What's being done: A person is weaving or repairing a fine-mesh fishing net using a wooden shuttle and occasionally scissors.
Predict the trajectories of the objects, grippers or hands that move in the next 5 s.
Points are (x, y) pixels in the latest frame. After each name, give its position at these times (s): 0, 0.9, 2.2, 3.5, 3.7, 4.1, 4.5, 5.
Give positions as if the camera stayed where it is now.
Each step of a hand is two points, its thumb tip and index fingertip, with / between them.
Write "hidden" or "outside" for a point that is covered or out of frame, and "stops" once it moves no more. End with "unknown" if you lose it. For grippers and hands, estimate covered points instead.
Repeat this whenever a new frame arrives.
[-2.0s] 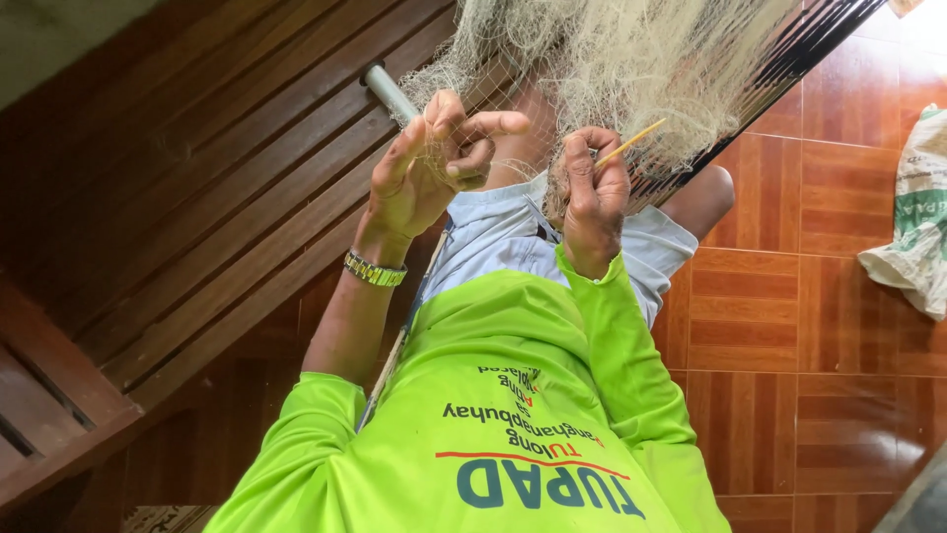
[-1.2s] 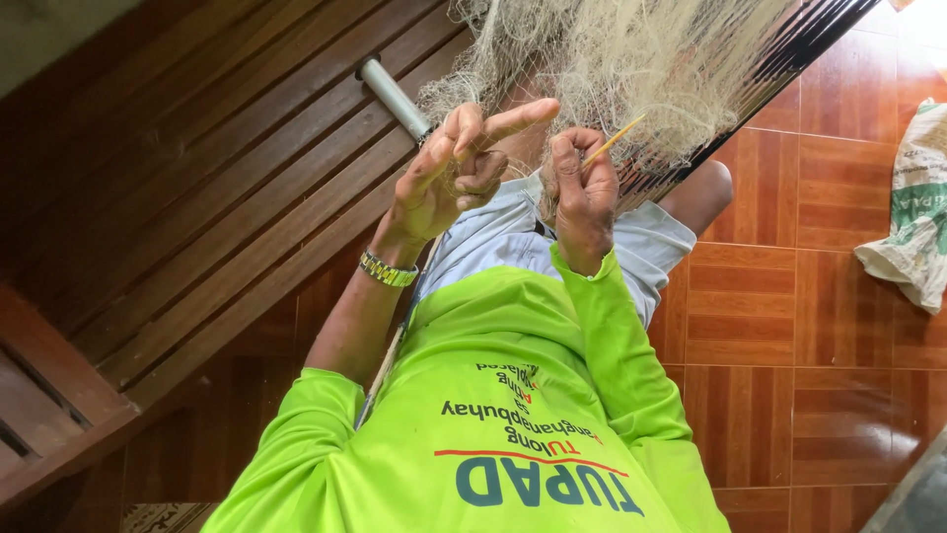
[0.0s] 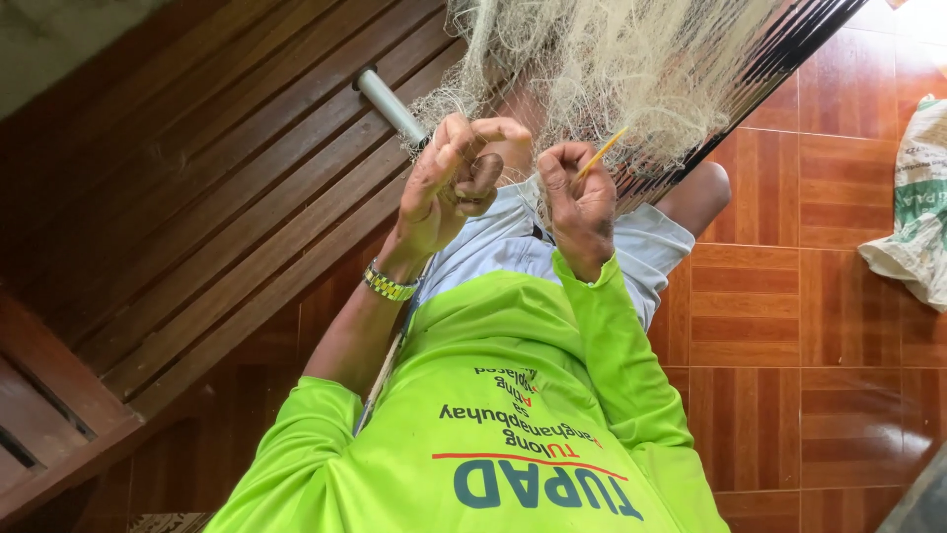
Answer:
wooden netting shuttle: (595, 158) (625, 164) (551, 175) (602, 230) (721, 286) (512, 331) (483, 301) (554, 252)
white fine-mesh fishing net: (592, 74) (584, 63) (576, 47) (573, 64) (575, 65) (581, 60) (587, 63) (589, 69)
left hand: (448, 147)/(454, 160) (454, 146)/(456, 159) (501, 156)/(506, 170) (507, 161)/(513, 180) (507, 164)/(509, 177) (504, 181)/(502, 172) (513, 188)/(501, 172) (507, 181)/(493, 172)
right hand: (547, 157)/(545, 159) (608, 174)/(606, 150) (547, 183)/(562, 156) (607, 278)/(608, 239) (774, 325)/(766, 292) (531, 269)/(507, 266) (495, 256)/(473, 253) (573, 229)/(554, 216)

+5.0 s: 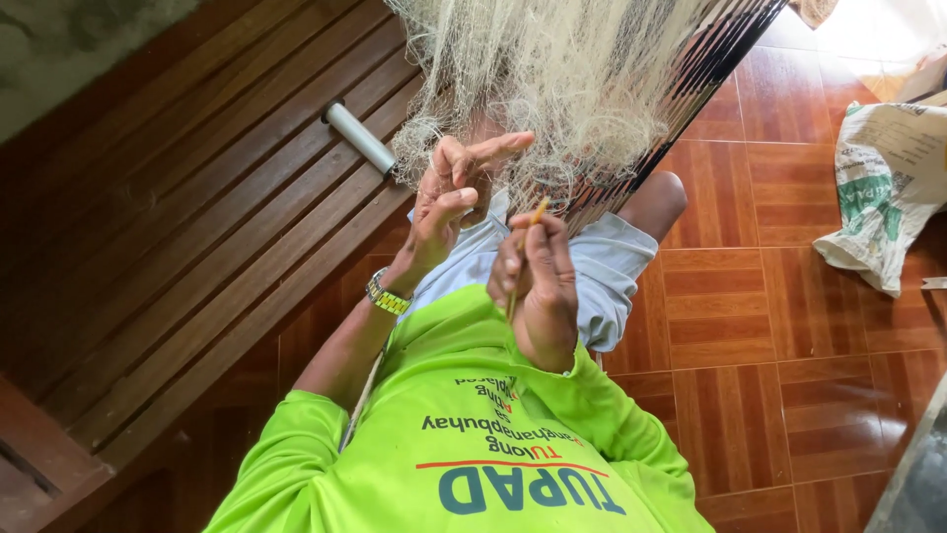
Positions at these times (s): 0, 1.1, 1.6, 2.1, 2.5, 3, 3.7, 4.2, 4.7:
wooden netting shuttle: (525, 255) (733, 278) (775, 274) (803, 343) (760, 287) (688, 385) (714, 390) (627, 410) (686, 383)
white fine-mesh fishing net: (540, 83) (540, 93) (542, 91) (543, 87) (530, 82) (531, 81) (533, 72) (533, 66) (528, 64)
left hand: (476, 189)/(461, 183) (465, 178)/(439, 181) (455, 171)/(429, 174) (460, 170)/(431, 172) (458, 169)/(433, 172) (460, 169)/(432, 172) (470, 162)/(442, 170) (492, 176)/(443, 169) (435, 141)/(448, 157)
right hand: (541, 231)/(523, 221) (806, 292)/(789, 241) (766, 278)/(716, 259) (916, 367)/(849, 383) (736, 284)/(697, 255) (631, 392)/(620, 367) (650, 394)/(631, 374) (577, 415)/(539, 378) (691, 395)/(645, 364)

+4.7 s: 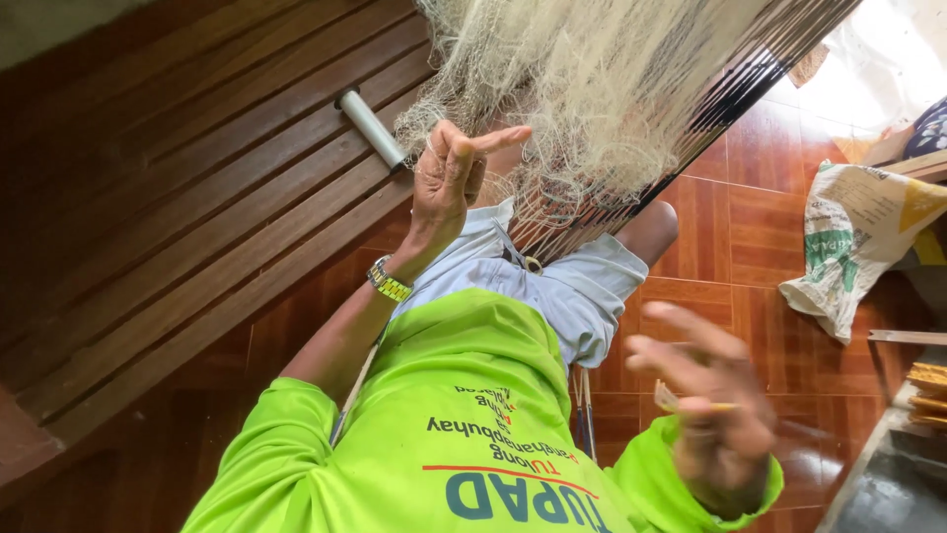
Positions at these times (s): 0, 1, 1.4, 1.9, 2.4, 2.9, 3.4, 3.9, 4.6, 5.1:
wooden netting shuttle: (703, 406) (547, 193) (539, 190) (534, 195) (547, 203) (776, 254) (815, 316) (795, 367) (858, 373) hidden
white fine-mesh fishing net: (570, 83) (579, 61) (576, 69) (576, 78) (574, 78) (563, 81) (566, 90) (559, 94) (561, 89) (554, 84)
left hand: (468, 145)/(476, 162) (474, 166)/(508, 183) (484, 167)/(523, 182) (483, 163)/(517, 191) (485, 183)/(493, 197) (471, 171)/(464, 181) (465, 160)/(466, 178) (456, 161)/(446, 169) (461, 163)/(441, 167) (471, 165)/(444, 178)
right hand: (708, 418)/(663, 384) (567, 204)/(556, 190) (559, 197)/(554, 188) (541, 198)/(545, 186) (508, 190)/(512, 172) (846, 264)/(810, 245) (917, 313)/(881, 297) (767, 362)/(757, 347) (928, 385)/(935, 412) unknown

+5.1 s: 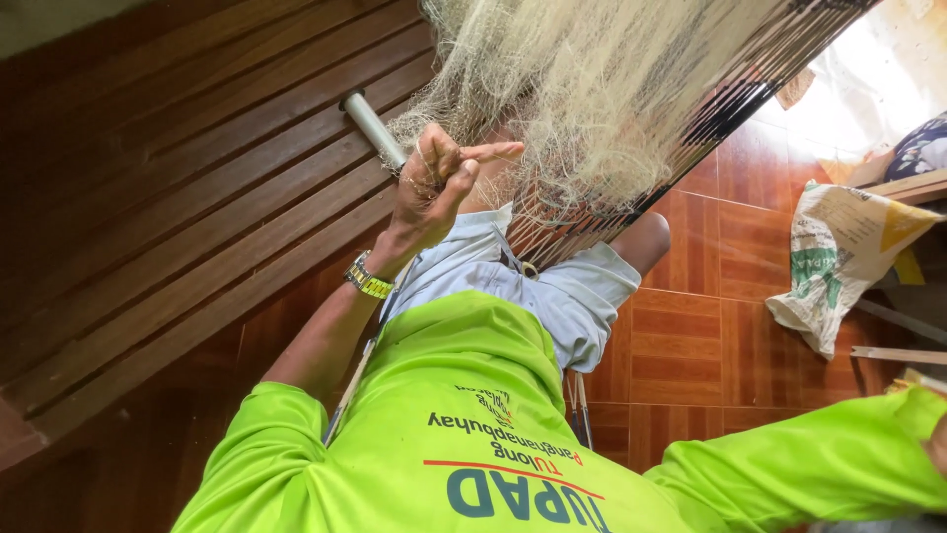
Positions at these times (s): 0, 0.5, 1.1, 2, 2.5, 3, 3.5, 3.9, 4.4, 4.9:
wooden netting shuttle: hidden hidden (541, 218) (526, 250) (500, 267) (553, 240) (551, 177) (547, 175) (530, 186) (532, 196)
white fine-mesh fishing net: (570, 89) (563, 114) (569, 99) (568, 108) (563, 93) (561, 83) stops
left hand: (484, 164)/(458, 175) (482, 178)/(459, 188) (486, 182)/(468, 189) (501, 192)/(477, 204) (487, 180)/(465, 196) (467, 161)/(496, 183) (474, 167)/(492, 186) (480, 170)/(483, 190) (481, 172)/(480, 191) (490, 180)/(489, 200)

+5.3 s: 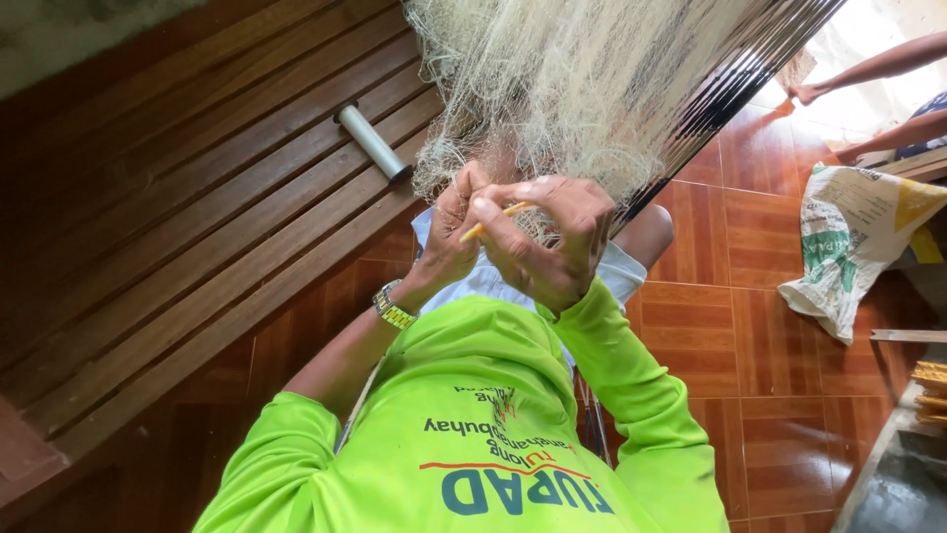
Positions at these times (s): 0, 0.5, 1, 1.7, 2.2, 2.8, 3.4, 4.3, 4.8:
wooden netting shuttle: (500, 218) (512, 223) (577, 292) (700, 299) (734, 285) (700, 352) (796, 413) (688, 410) (652, 441)
white fine-mesh fishing net: (555, 89) (552, 97) (549, 99) (556, 107) (553, 110) (557, 119) stops
left hand: (485, 192)/(487, 209) (504, 192)/(489, 213) (475, 172)/(478, 196) (491, 185)/(467, 200) (490, 183)/(472, 199) (495, 203)/(462, 205) (498, 191)/(460, 198) (497, 189)/(464, 200) (503, 189)/(468, 199)
right hand: (481, 215)/(471, 209) (471, 263)/(467, 257) (588, 336)/(575, 301) (751, 320)/(751, 300) (794, 305)/(800, 286) (667, 338)/(655, 312) (888, 436)/(824, 436) (656, 399)/(631, 380) (630, 443)/(602, 427)

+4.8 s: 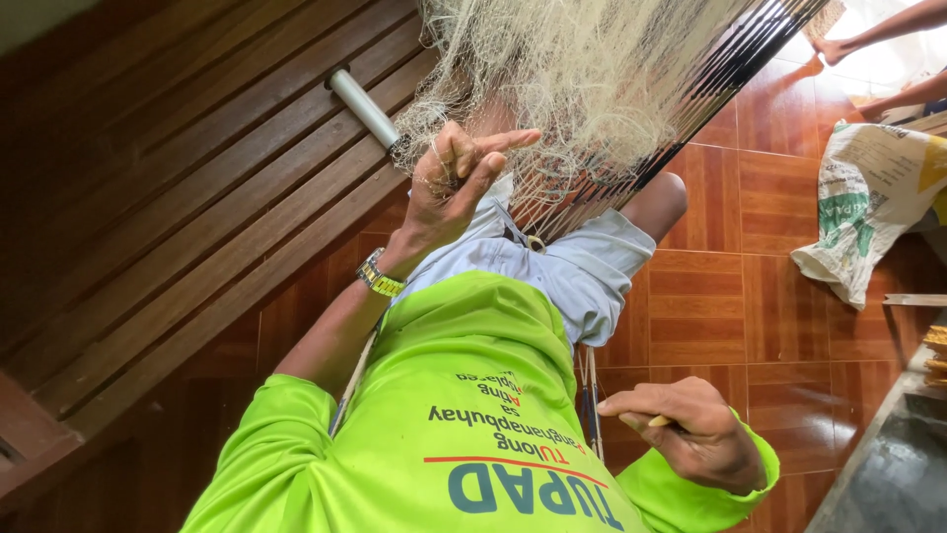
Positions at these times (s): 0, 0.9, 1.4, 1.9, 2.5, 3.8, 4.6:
wooden netting shuttle: (658, 422) (556, 426) (612, 313) (688, 305) (596, 179) (656, 114) (570, 178)
white fine-mesh fishing net: (562, 80) (570, 39) (555, 51) (553, 64) (564, 68) (554, 83) (549, 85)
left hand: (503, 161)/(465, 172) (507, 156)/(463, 153) (452, 131)/(434, 141) (449, 141)/(422, 140) (465, 164)/(440, 160) (445, 114)/(449, 130) (458, 137)/(469, 151)
right hand: (636, 424)/(607, 407) (547, 421)/(514, 392) (599, 317)/(563, 290) (684, 293)/(646, 285) (556, 153)/(539, 128) (595, 80)/(595, 93) (563, 151)/(513, 140)

